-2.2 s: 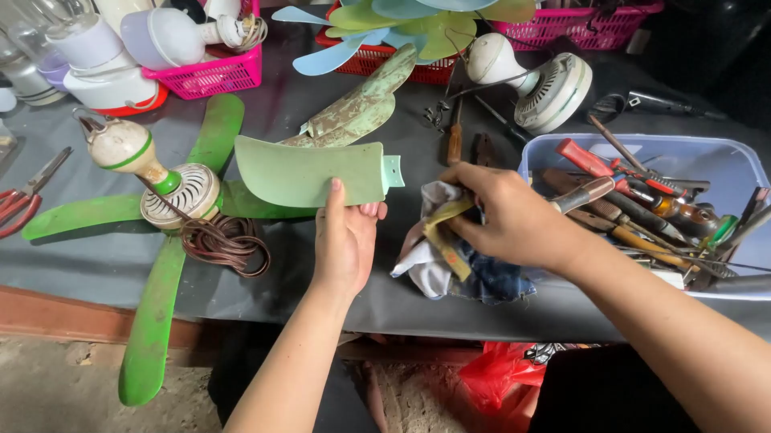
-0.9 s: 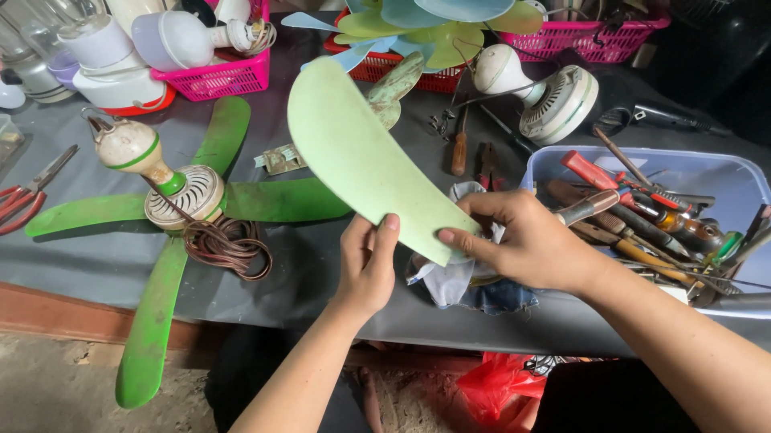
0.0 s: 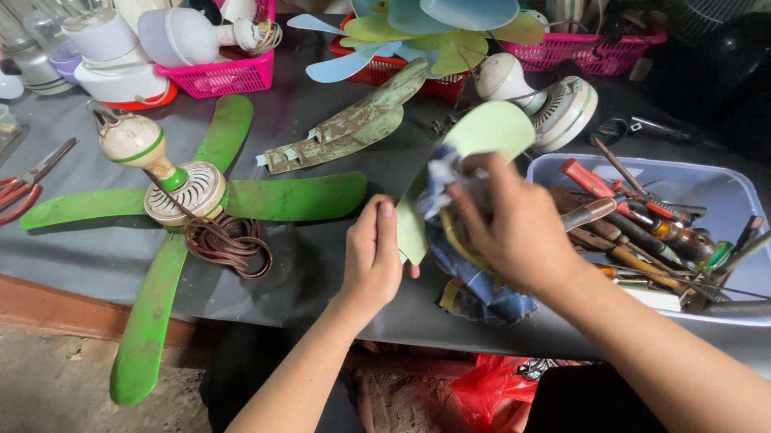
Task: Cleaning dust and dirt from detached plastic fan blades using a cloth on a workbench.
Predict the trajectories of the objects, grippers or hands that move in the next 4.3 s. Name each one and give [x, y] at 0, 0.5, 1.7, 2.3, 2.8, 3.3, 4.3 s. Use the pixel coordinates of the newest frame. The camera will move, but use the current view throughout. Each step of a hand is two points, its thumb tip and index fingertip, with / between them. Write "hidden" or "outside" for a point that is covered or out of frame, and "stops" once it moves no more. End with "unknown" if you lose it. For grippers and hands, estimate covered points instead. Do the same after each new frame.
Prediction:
pale green fan blade: [464, 150] [467, 163] [448, 176] [428, 212] [455, 231] [301, 134] [359, 157]
grey and blue patterned cloth: [455, 241] [469, 243] [474, 234] [457, 246] [492, 228] [509, 214] [477, 245]
left hand: [380, 206]/[408, 225] [375, 208]/[407, 229] [442, 233]/[426, 173] [342, 218]/[447, 216] [396, 235]/[466, 248] [264, 170]/[346, 167] [353, 189]/[336, 158]
right hand: [452, 196]/[463, 170] [439, 201]/[448, 198] [499, 154]/[478, 135] [433, 217]/[442, 206] [484, 165]/[491, 142] [550, 135]/[554, 133] [436, 223]/[472, 238]

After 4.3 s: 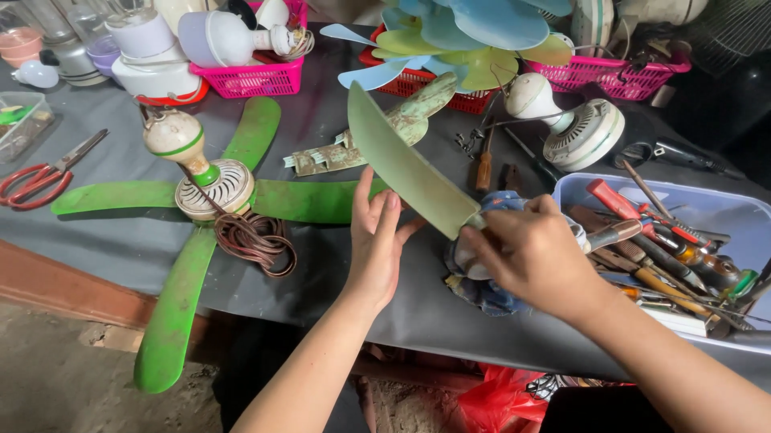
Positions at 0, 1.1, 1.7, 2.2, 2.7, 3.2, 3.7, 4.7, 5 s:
pale green fan blade: [407, 166] [495, 178] [454, 199] [444, 179] stops
pale green fan blade with grime: [419, 106] [419, 106] [419, 106] [419, 106] [392, 120] [391, 122] [377, 111] [401, 165] [394, 167]
grey and blue patterned cloth: [477, 267] [477, 267] [477, 267] [477, 267] [477, 267] [477, 267] [477, 267] [492, 263] [498, 258]
left hand: [392, 196]/[370, 165] [380, 196]/[359, 172] [414, 214]/[408, 205] [433, 234]/[429, 229] [431, 231]/[432, 228] [433, 230]/[432, 226] [413, 209]/[391, 195] [410, 223]/[410, 174] [410, 222]/[412, 180]
right hand: [469, 234]/[504, 251] [568, 185]/[599, 224] [517, 207]/[527, 213] [484, 211]/[488, 193] [434, 112]/[429, 119] [430, 107]/[429, 119] [434, 109]/[433, 103] [478, 233]/[474, 211] [489, 233]/[496, 229]

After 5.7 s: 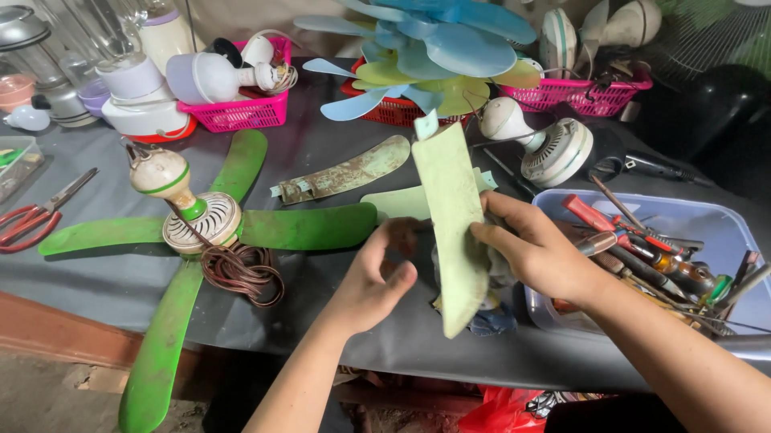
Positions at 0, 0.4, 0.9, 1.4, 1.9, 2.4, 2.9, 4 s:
pale green fan blade with grime: [453, 223] [469, 282] [442, 267] [425, 178] [424, 176] [440, 176] [433, 180] [441, 181]
grey and blue patterned cloth: [496, 283] [496, 283] [491, 216] [463, 257] [502, 229] [473, 250] [468, 244] [426, 253]
left hand: [417, 265]/[420, 229] [382, 244]/[381, 294] [352, 232]/[367, 265] [371, 230]/[381, 253] [359, 231]/[382, 240] [378, 236]/[406, 256] [367, 224]/[400, 241] [374, 236]/[397, 248]
right hand: [474, 224]/[465, 237] [487, 260]/[493, 281] [512, 187]/[501, 193] [460, 234]/[454, 227] [547, 165]/[539, 156] [475, 206]/[467, 199] [477, 204]/[466, 191] [430, 256]/[414, 252]

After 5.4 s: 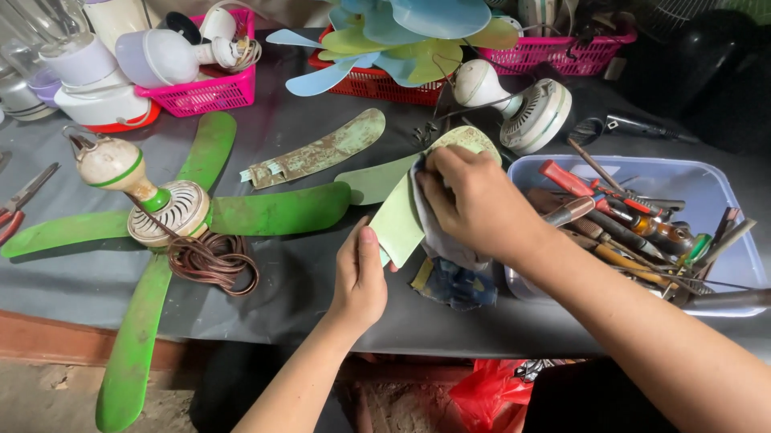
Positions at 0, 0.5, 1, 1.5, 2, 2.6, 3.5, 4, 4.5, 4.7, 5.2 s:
pale green fan blade with grime: [412, 200] [404, 193] [418, 172] [428, 182] [420, 180] [409, 162] [414, 164] [388, 155] [415, 190] [403, 188] [438, 187]
grey and blue patterned cloth: [448, 243] [437, 245] [411, 209] [391, 227] [384, 225] [371, 228] [377, 226] [453, 234] [453, 264] [446, 251] [411, 252]
left hand: [364, 230]/[399, 247] [352, 229]/[391, 241] [338, 218]/[378, 227] [360, 223]/[391, 217] [353, 226]/[381, 211] [324, 213]/[360, 213] [331, 209]/[367, 219] [311, 222]/[353, 210] [385, 230]/[383, 253] [383, 224]/[384, 251] [404, 249]/[407, 244]
right hand: [425, 178]/[429, 177] [420, 196]/[418, 182] [385, 229]/[358, 209] [391, 241]/[376, 218] [388, 234]/[373, 226] [378, 253]/[366, 254] [376, 250]/[381, 249] [464, 172]/[441, 172] [440, 206]/[436, 228] [448, 210]/[432, 195] [403, 233]/[393, 226]

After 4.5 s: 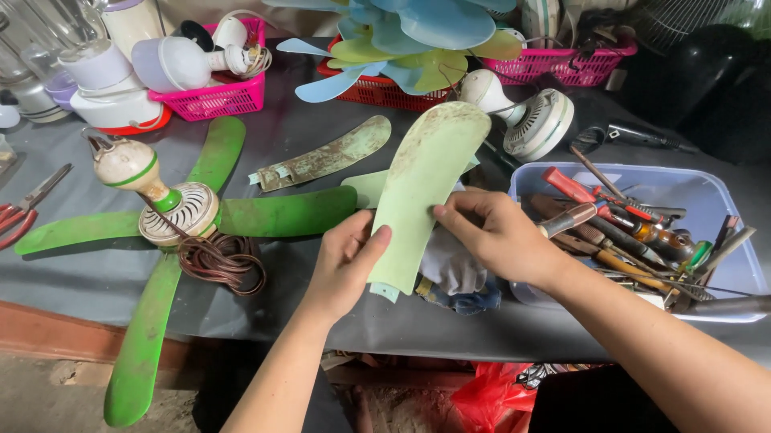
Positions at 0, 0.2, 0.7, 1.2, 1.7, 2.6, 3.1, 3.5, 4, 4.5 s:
pale green fan blade with grime: [419, 192] [407, 190] [441, 190] [438, 185] [437, 186] [428, 222] [427, 225] [423, 225] [418, 191] [405, 207]
grey and blue patterned cloth: [455, 265] [448, 252] [415, 252] [411, 262] [411, 260] [473, 220] [466, 227] [458, 231] [423, 262] [447, 237]
left hand: [389, 231]/[387, 254] [387, 225]/[387, 252] [407, 250]/[410, 245] [402, 251]/[403, 255] [401, 254]/[392, 273] [413, 250]/[401, 280] [420, 251]/[403, 281] [414, 247]/[399, 279] [403, 243]/[390, 274] [398, 236]/[390, 270]
right hand: [443, 208]/[439, 230] [451, 213]/[436, 198] [407, 234]/[397, 226] [395, 229]/[417, 235] [401, 227]/[418, 238] [488, 133]/[494, 144] [464, 145]/[476, 160] [443, 154]/[461, 164] [417, 209]/[423, 224] [456, 178]/[461, 189]

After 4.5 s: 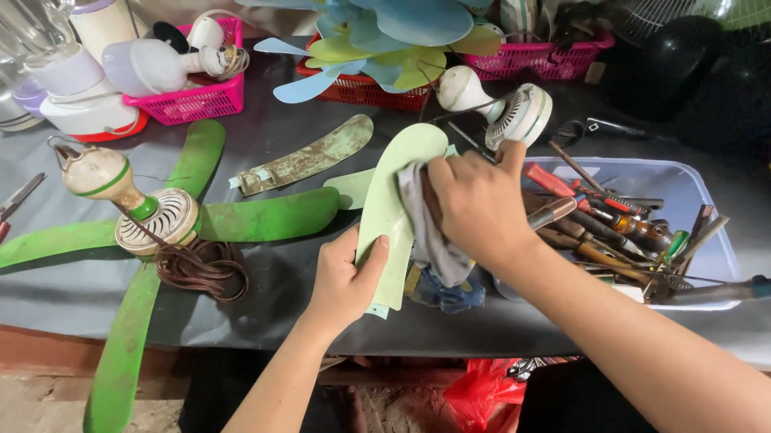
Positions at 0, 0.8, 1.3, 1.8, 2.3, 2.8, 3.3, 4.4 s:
pale green fan blade with grime: [390, 207] [382, 203] [385, 194] [392, 193] [413, 218] [420, 220] [417, 215] [406, 209]
grey and blue patterned cloth: [434, 236] [423, 253] [411, 260] [416, 255] [444, 213] [454, 206] [454, 207] [480, 200]
left hand: [384, 236]/[377, 271] [382, 239]/[373, 270] [377, 233]/[374, 263] [385, 238]/[379, 265] [406, 250]/[394, 281] [410, 256]/[400, 284] [404, 252]/[395, 280] [387, 242]/[377, 273]
right hand: [441, 176]/[446, 187] [408, 202]/[421, 210] [401, 218]/[411, 227] [406, 210]/[420, 222] [439, 158]/[453, 169] [457, 131]/[472, 146] [467, 135]/[470, 147] [523, 110]/[516, 146]

